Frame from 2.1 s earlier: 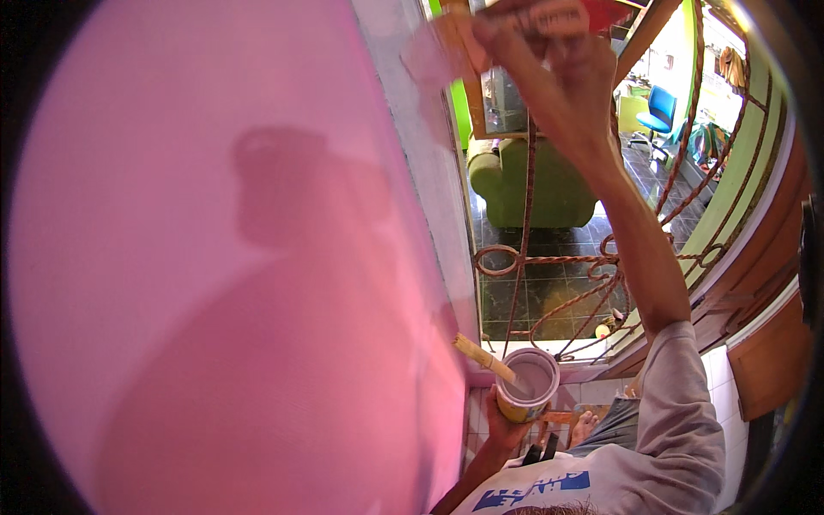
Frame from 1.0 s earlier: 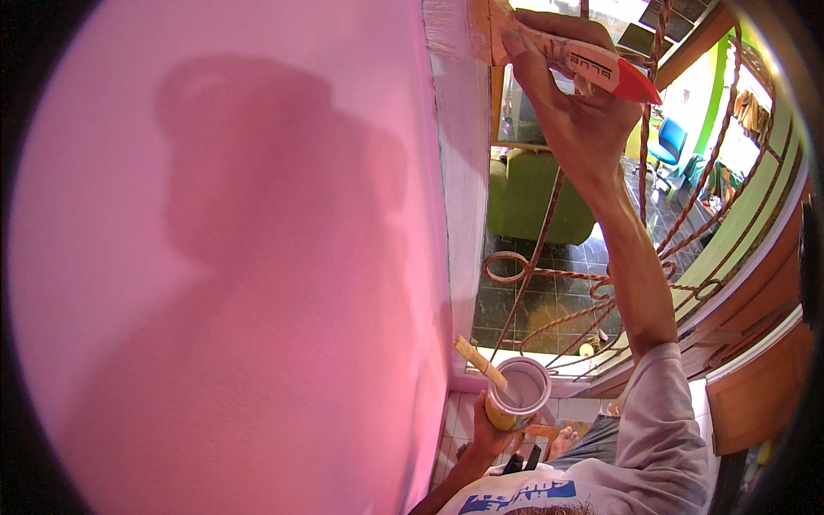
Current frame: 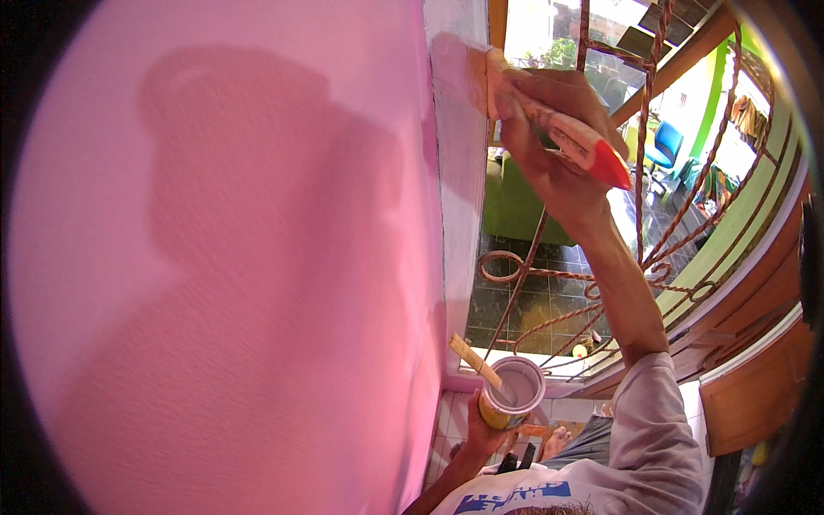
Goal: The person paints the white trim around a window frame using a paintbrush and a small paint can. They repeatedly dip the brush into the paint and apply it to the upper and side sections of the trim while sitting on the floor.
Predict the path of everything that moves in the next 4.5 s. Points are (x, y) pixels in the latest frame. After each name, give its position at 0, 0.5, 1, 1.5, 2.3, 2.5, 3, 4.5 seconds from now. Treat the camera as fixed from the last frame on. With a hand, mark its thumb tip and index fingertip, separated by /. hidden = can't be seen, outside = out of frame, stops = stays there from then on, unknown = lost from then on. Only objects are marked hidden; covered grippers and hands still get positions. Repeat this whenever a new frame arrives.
wooden paintbrush with red tip: (528, 109) (530, 65) (559, 52) (600, 94) (538, 35) (515, 65) (495, 106) (533, 134)
right hand: (497, 109)/(506, 83) (525, 81)/(533, 57) (550, 46)/(566, 25) (603, 130)/(607, 92) (545, 49)/(542, 31) (525, 73)/(524, 51) (494, 117)/(492, 95) (529, 140)/(529, 118)

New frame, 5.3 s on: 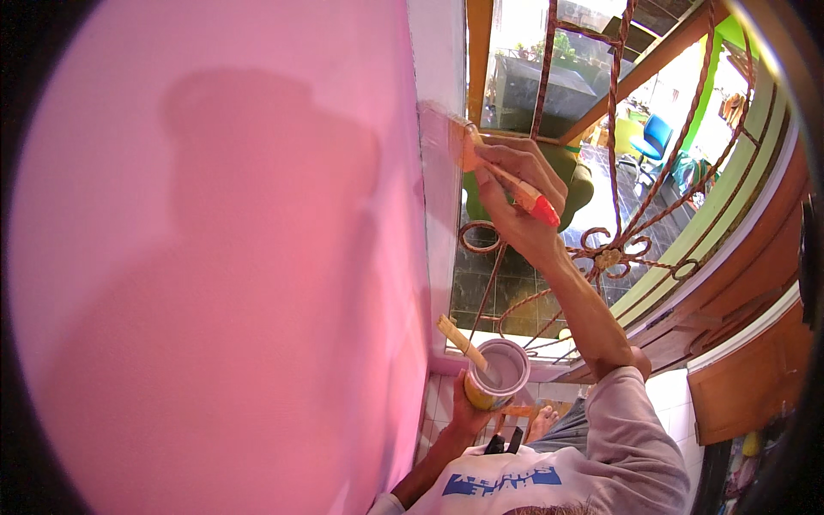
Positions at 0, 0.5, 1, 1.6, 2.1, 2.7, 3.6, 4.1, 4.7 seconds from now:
wooden paintbrush with red tip: (489, 162) (501, 141) (530, 130) (520, 168) (523, 178) (521, 345) (543, 341) (538, 344) (548, 146)
small paint can with stir stick: (497, 373) (499, 369) (496, 371) (495, 370) (496, 368) (493, 362) (492, 363) (488, 360) (481, 361)
left hand: (461, 372)/(491, 362) (462, 368)/(491, 359) (460, 370)/(491, 360) (462, 369)/(491, 359) (468, 378)/(488, 354) (453, 357)/(480, 346) (452, 361)/(477, 348) stops
right hand: (485, 167)/(483, 143) (502, 153)/(501, 136) (529, 143)/(534, 119) (517, 173)/(515, 152) (522, 179)/(515, 160) (525, 352)/(521, 343) (559, 334)/(553, 324) (562, 346)/(550, 334) (543, 168)/(556, 136)

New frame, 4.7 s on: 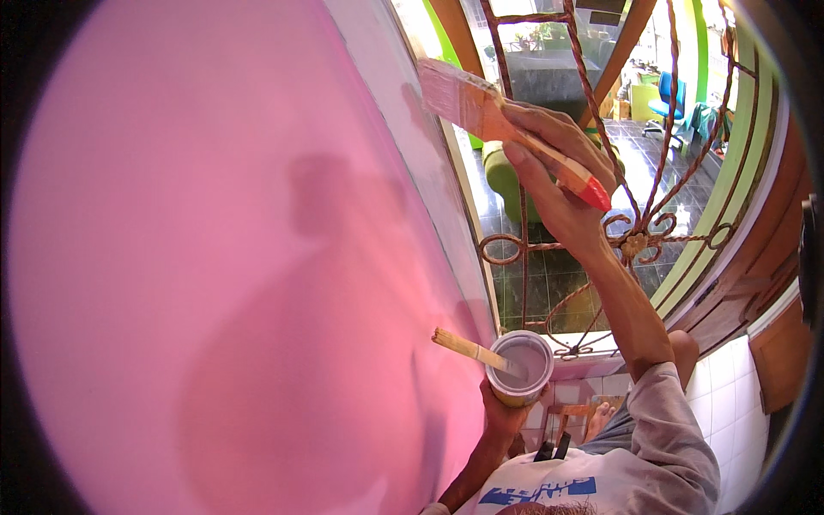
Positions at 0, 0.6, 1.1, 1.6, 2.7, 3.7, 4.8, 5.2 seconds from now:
wooden paintbrush with red tip: (509, 126) (489, 159) (489, 118) (458, 14) outside outside outside (428, 40)
left hand: (484, 369)/(514, 352) (487, 377)/(514, 358) (489, 376)/(517, 360) (491, 377)/(520, 362) stops
right hand: (512, 151)/(513, 113) (494, 174)/(489, 144) (482, 121)/(469, 107) (441, 15)/(438, 7) outside outside outside (429, 55)/(410, 30)

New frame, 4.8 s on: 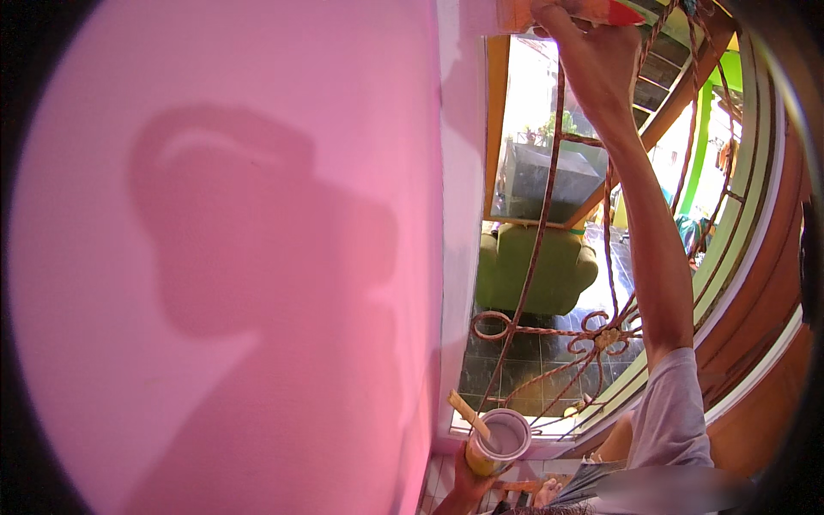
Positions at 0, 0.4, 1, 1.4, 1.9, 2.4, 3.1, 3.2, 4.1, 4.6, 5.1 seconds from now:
wooden paintbrush with red tip: (541, 13) (537, 135) (513, 277) (524, 266) (512, 288) (513, 329) (505, 328) (503, 336) (514, 307) (502, 287) (498, 280)
small paint can with stir stick: (498, 442) (498, 441) (498, 444) (494, 447) (495, 450) (494, 452) stops
left hand: (464, 441)/(489, 430) (463, 442)/(487, 433) (462, 444)/(484, 434) (457, 442)/(485, 433) (456, 448)/(483, 438) stops
right hand: outside/(533, 6) (531, 146)/(528, 121) (514, 288)/(515, 265) (519, 275)/(518, 251) (512, 302)/(516, 275) (510, 333)/(508, 316) (502, 341)/(507, 318) (501, 350)/(505, 327) (514, 321)/(518, 297) (501, 297)/(505, 274) (496, 289)/(498, 266)

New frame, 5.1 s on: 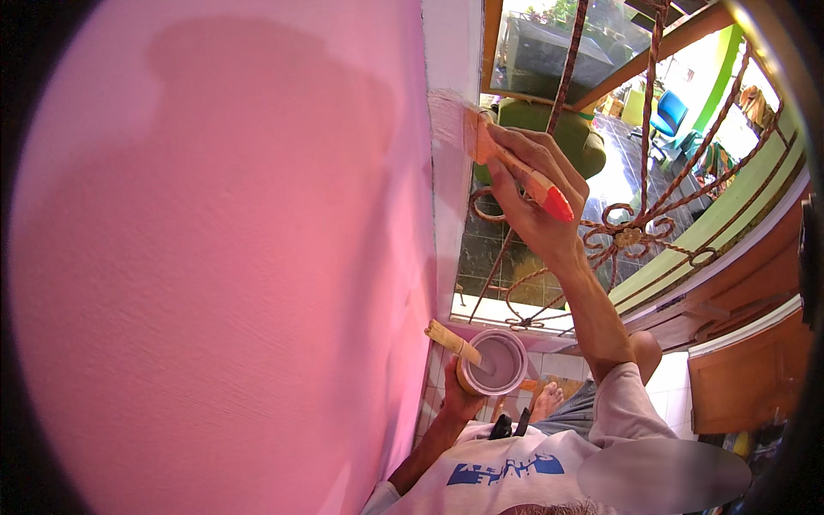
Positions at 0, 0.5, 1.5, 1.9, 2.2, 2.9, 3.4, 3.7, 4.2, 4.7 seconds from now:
wooden paintbrush with red tip: (497, 152) (510, 155) (497, 181) (493, 196) (503, 177) (482, 210) (500, 196) (507, 210) (531, 206) (524, 187)
right hand: (494, 164)/(497, 132) (503, 165)/(509, 135) (494, 192)/(499, 165) (489, 205)/(496, 179) (503, 190)/(510, 163) (481, 221)/(484, 193) (504, 212)/(508, 188) (507, 219)/(509, 196) (527, 217)/(532, 198) (535, 197)/(529, 179)

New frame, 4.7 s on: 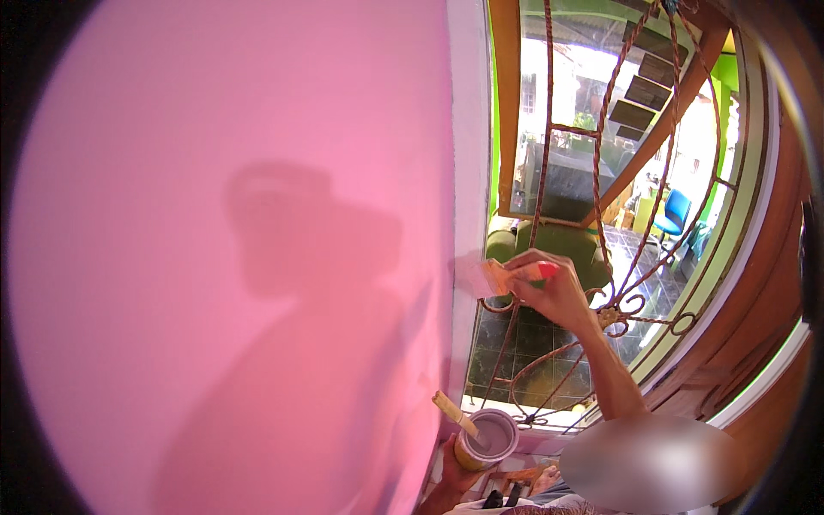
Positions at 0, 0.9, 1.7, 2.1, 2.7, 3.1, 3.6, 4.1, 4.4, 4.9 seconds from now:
wooden paintbrush with red tip: (509, 274) (495, 3) (528, 29) (531, 61) (527, 39) (548, 131) (557, 320) (580, 371) (569, 381) (514, 354)
left hand: (455, 433)/(479, 425) (457, 435)/(483, 426) (450, 436)/(481, 426) (449, 437)/(478, 428) (476, 447)/(482, 428) (455, 431)/(482, 423) (460, 418)/(477, 411) (464, 416)/(478, 410) (470, 439)/(480, 420) (444, 439)/(476, 431)
right hand: (516, 281)/(513, 269) outside (526, 38)/(530, 24) (526, 57)/(532, 53) (522, 47)/(528, 33) (540, 135)/(546, 126) (567, 332)/(568, 319) (598, 371)/(594, 364) (587, 385)/(574, 375) (515, 367)/(513, 352)

